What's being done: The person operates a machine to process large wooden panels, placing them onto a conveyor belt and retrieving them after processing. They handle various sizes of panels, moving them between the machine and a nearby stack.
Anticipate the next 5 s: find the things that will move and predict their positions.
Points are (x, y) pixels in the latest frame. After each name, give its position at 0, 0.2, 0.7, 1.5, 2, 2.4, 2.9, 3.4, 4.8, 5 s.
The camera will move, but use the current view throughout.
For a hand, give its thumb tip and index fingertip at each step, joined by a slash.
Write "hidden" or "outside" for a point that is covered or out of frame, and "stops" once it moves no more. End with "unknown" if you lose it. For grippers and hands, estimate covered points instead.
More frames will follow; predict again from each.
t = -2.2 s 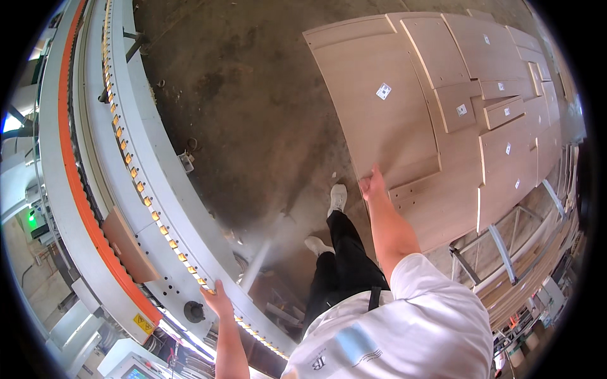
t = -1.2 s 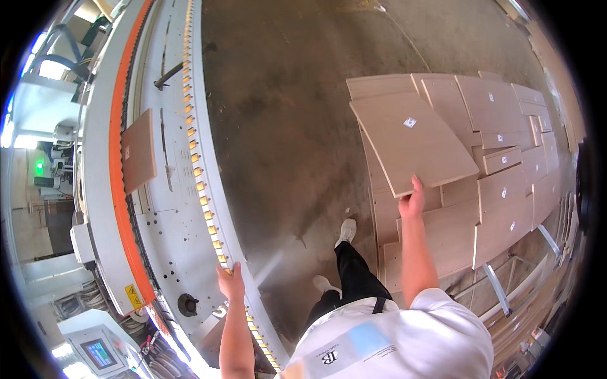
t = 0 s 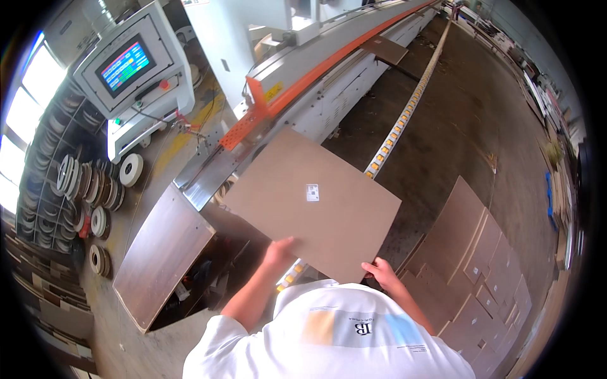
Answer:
large square wooden panel: (311, 202) (293, 204) (272, 201) (287, 172) (317, 150) (406, 56) stops
long wide wooden panel: (455, 350) (455, 350) (455, 350) (455, 350) (455, 350) (455, 350) (455, 350) (455, 350) (427, 320) (411, 315)
left hand: (293, 239)/(296, 231) (265, 233)/(271, 226) (261, 249)/(271, 248) (272, 212)/(283, 213) (294, 180)/(303, 182) (338, 217)/(339, 219) (374, 303)/(373, 305) (351, 327)/(345, 324) (410, 310)/(402, 307) (394, 305)/(384, 303)
right hand: (365, 264)/(362, 262) (338, 264)/(341, 267) (323, 262)/(325, 263) (369, 311)/(369, 309) (359, 328)/(354, 325) (352, 339)/(345, 342) (367, 349)/(360, 348) (406, 347)/(401, 347) (413, 345)/(407, 341) (408, 339)/(401, 336)

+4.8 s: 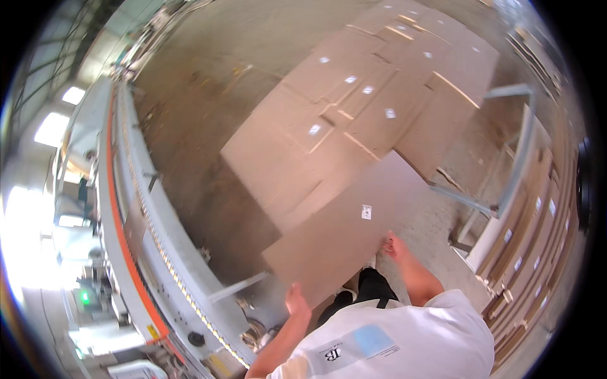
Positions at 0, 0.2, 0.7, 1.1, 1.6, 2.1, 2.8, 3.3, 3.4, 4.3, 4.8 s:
long wide wooden panel: (349, 226) (338, 247) (307, 270) (273, 294) (245, 322) (235, 327) (211, 304) (132, 201) stops
left hand: (296, 284)/(299, 283) (283, 303)/(286, 305) (242, 345)/(252, 345) (222, 356)/(223, 358) (232, 362)/(229, 372) (226, 360)/(226, 365) (207, 337)/(208, 341) (212, 328)/(210, 324) (230, 325)/(228, 320) (349, 268)/(350, 267) (358, 156)/(348, 148)
right hand: (389, 232)/(384, 236) (382, 236)/(378, 241) (365, 238)/(357, 236) (318, 265)/(321, 262) (277, 321)/(291, 318) (265, 334)/(272, 331) (240, 307)/(244, 301) (339, 312)/(343, 307) (368, 308)/(367, 303) (413, 294)/(410, 297) (412, 230)/(413, 232)

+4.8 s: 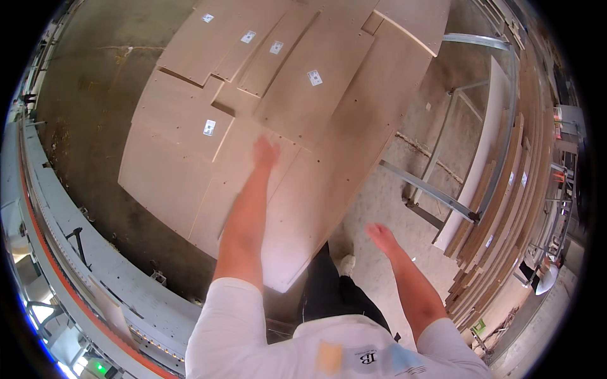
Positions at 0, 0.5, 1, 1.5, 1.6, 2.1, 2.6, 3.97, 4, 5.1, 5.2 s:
medium drilled wooden panel: (314, 79) (319, 90) (329, 186) (301, 300) (298, 323) outside (236, 373) outside outside (168, 375) (168, 375)
left hand: (280, 145)/(264, 135) (284, 145)/(272, 136) (298, 255)/(299, 248) (295, 310)/(295, 310) (289, 325)/(289, 326) (273, 372)/(274, 367) outside (233, 378)/outside outside (189, 363)/(186, 360) (191, 363)/(189, 360)
right hand: (368, 231)/(368, 227) (332, 156)/(338, 155) (353, 240)/(345, 248) (352, 291)/(350, 289) (365, 288)/(363, 285) (343, 283)/(344, 276) (242, 304)/(252, 292) (221, 370)/(221, 361) (220, 367)/(221, 358) (308, 339)/(313, 331) (312, 334)/(317, 326)

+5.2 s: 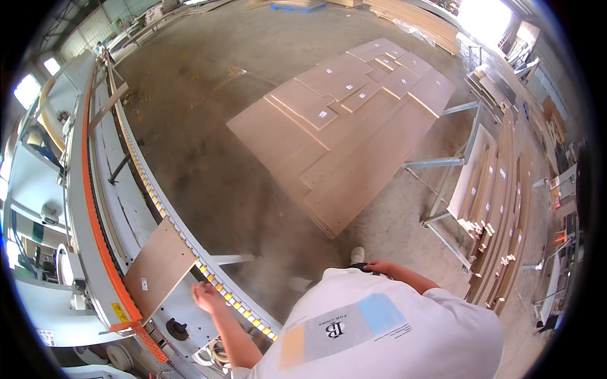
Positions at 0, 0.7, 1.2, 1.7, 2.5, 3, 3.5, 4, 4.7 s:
narrow wooden boards: (360, 97) (360, 97) (360, 97) (360, 97) (364, 90) (356, 88) (357, 89) (373, 112) (385, 147)
left hand: (199, 284)/(195, 283) (343, 254)/(338, 251) (349, 221)/(344, 223) (361, 142)/(357, 141) (353, 104)/(347, 94) (346, 103)/(339, 90) (350, 104)/(344, 91) (376, 137)/(365, 126) (331, 139)/(314, 143)
right hand: (363, 269)/(365, 271) (406, 252)/(405, 253) (415, 217)/(415, 219) (388, 151)/(394, 154) (384, 149)/(392, 149) (384, 149)/(393, 148) (384, 151)/(393, 149) (385, 152)/(395, 151) (389, 155)/(389, 162)

